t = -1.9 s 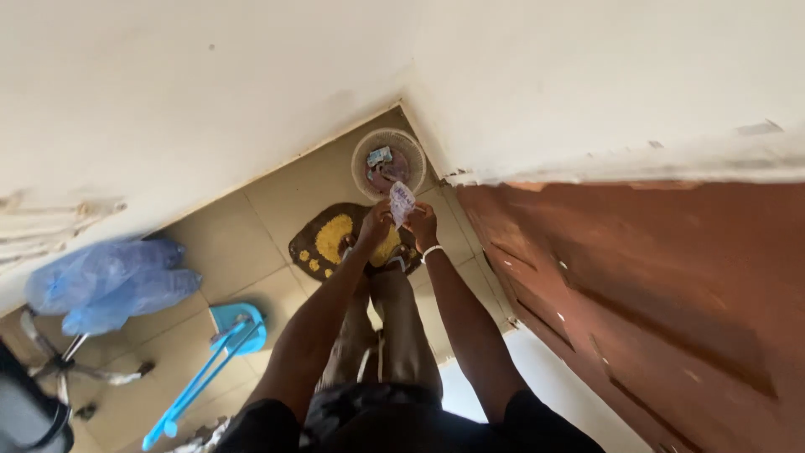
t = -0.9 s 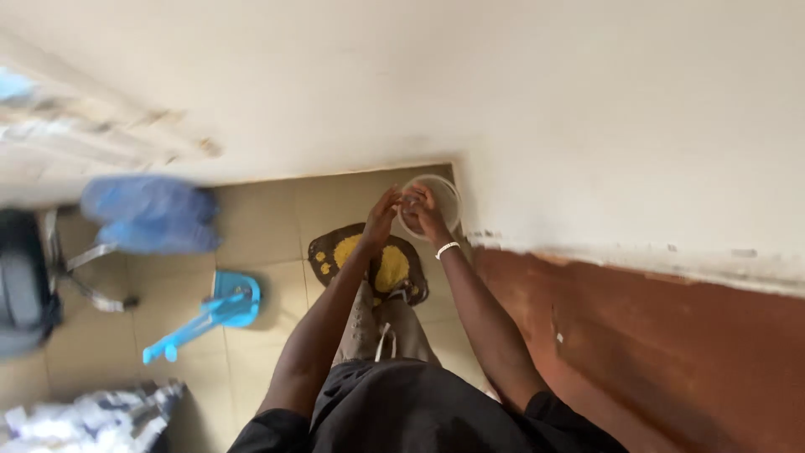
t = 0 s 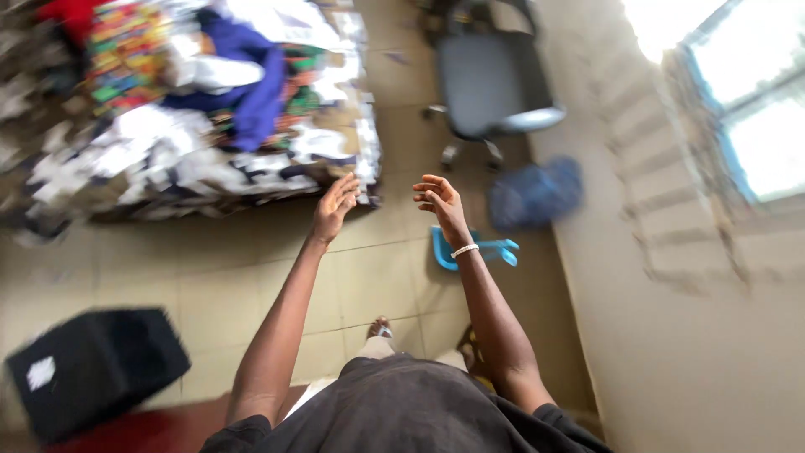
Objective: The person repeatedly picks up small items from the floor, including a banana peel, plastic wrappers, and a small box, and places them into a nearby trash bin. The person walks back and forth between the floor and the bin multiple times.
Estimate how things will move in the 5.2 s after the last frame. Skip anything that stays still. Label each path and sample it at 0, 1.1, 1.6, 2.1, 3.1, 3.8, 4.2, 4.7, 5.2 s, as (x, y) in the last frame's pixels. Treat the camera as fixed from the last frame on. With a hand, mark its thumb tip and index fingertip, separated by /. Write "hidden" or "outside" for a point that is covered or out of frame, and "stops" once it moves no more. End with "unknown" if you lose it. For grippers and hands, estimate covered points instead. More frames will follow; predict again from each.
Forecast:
orange snack wrapper: hidden hidden (61, 165) (61, 165) (61, 165) (61, 165) (74, 169) (57, 159) outside
left hand: (353, 197)/(351, 174) outside outside outside outside outside (50, 175)/(50, 162) (48, 158)/(53, 151) outside
right hand: (427, 191)/(424, 179) outside outside outside outside outside (69, 176)/(89, 168) (67, 164)/(78, 161) outside

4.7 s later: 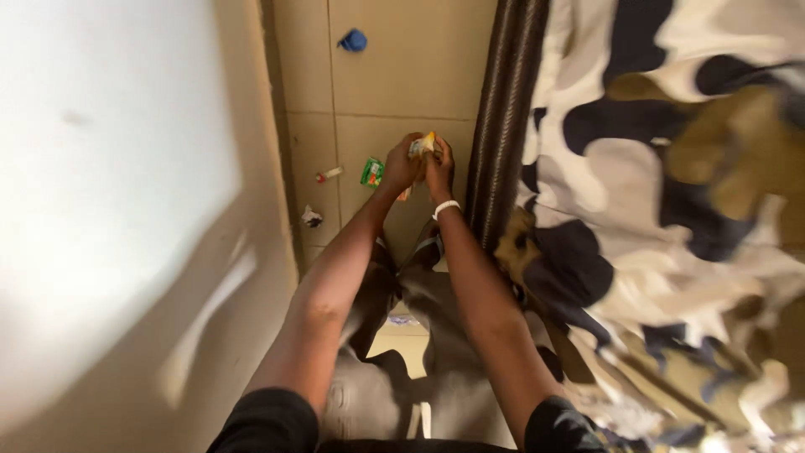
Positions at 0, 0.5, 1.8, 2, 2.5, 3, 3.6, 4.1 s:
orange snack wrapper: (423, 150) (442, 268) outside outside outside outside outside outside
left hand: (420, 156)/(421, 134) (433, 255)/(419, 146) outside outside outside outside outside outside
right hand: (427, 151)/(435, 137) (517, 287)/(516, 220) outside outside outside outside outside outside

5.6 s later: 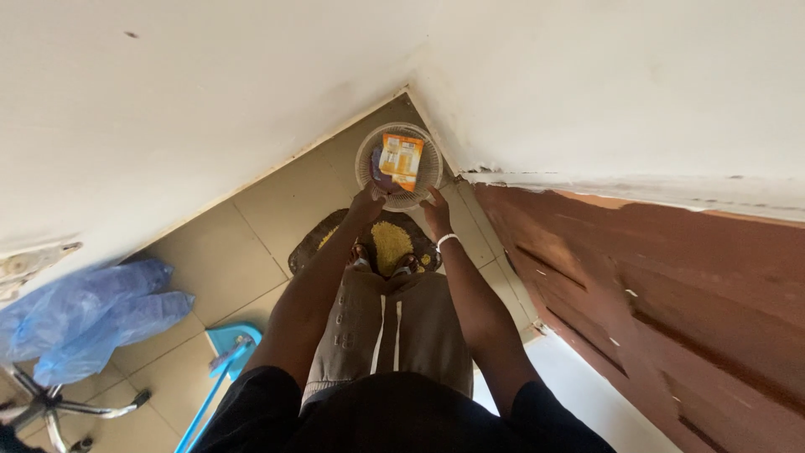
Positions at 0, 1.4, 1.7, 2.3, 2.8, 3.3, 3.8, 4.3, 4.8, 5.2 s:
left hand: (384, 198)/(371, 179) outside outside outside outside outside outside outside outside outside
right hand: (419, 199)/(427, 183) outside outside outside outside outside outside outside outside outside

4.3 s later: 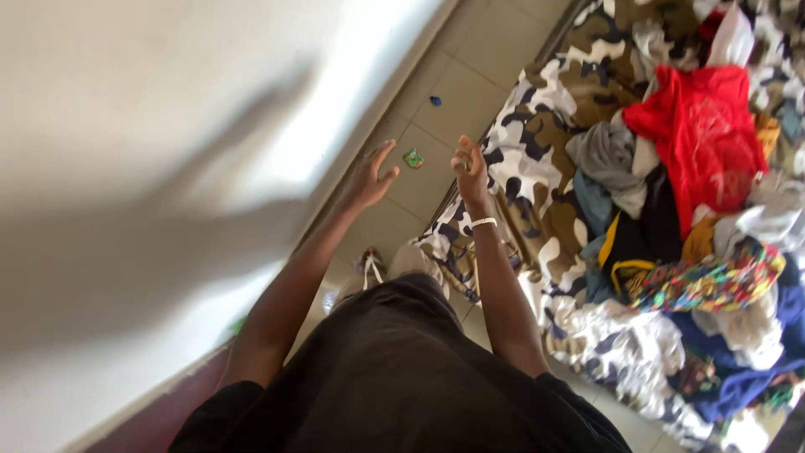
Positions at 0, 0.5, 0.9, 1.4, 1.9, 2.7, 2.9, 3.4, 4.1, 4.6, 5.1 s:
small green wrapper: (413, 159) (413, 159) (413, 159) (413, 159) (411, 167) (500, 110) (528, 146) (548, 347) outside outside outside
left hand: (395, 170)/(391, 141) (398, 134)/(394, 111) (392, 141)/(389, 124) (399, 168)/(399, 154) (411, 172)/(408, 172) (488, 112)/(484, 113) (513, 144)/(505, 144) (539, 328)/(532, 321) outside outside outside
right hand: (455, 162)/(463, 138) (453, 140)/(462, 130) (443, 148)/(450, 145) (423, 171)/(428, 171) (412, 163)/(412, 166) (508, 112)/(508, 115) (539, 148)/(538, 150) (562, 373)/(551, 362) outside outside outside

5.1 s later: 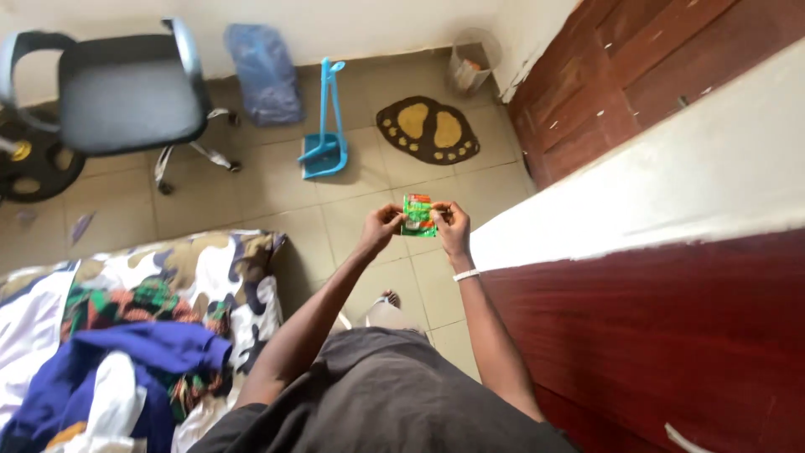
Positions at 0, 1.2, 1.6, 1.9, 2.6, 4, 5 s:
small green wrapper: (419, 215) (483, 27) (500, 20) (491, 37) (479, 8) hidden hidden
left hand: (404, 212)/(406, 211) (469, 29)/(469, 17) (482, 28)/(482, 11) (479, 44)/(476, 32) (477, 21)/(472, 16) (282, 249)/(266, 260) outside
right hand: (433, 213)/(434, 209) (493, 31)/(491, 28) (504, 30)/(505, 24) (489, 47)/(493, 40) (495, 31)/(496, 20) (233, 209)/(217, 220) outside

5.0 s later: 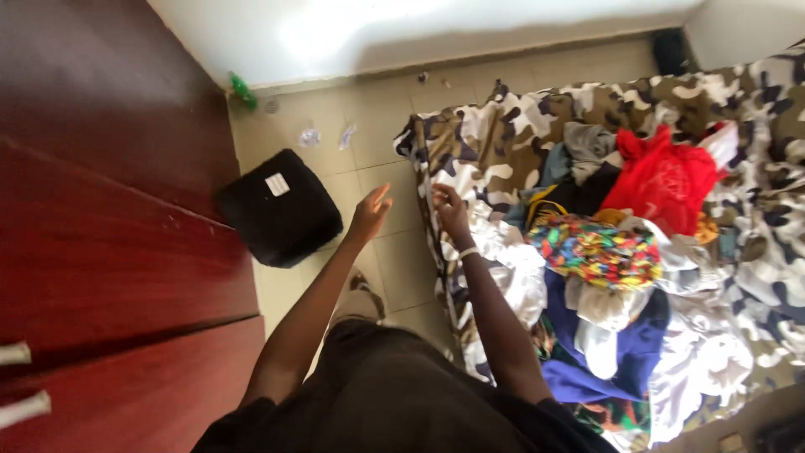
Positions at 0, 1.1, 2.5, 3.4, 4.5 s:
crumpled black and white wrapper: (423, 78) (423, 78) (417, 89) (525, 12) (362, 251)
left hand: (390, 198)/(386, 181) outside (414, 93)/(417, 94) (520, 0)/(531, 8) (375, 237)/(380, 257)
right hand: (436, 201)/(436, 188) (474, 11)/(478, 2) (419, 87)/(423, 83) (522, 16)/(529, 20) (353, 256)/(361, 262)

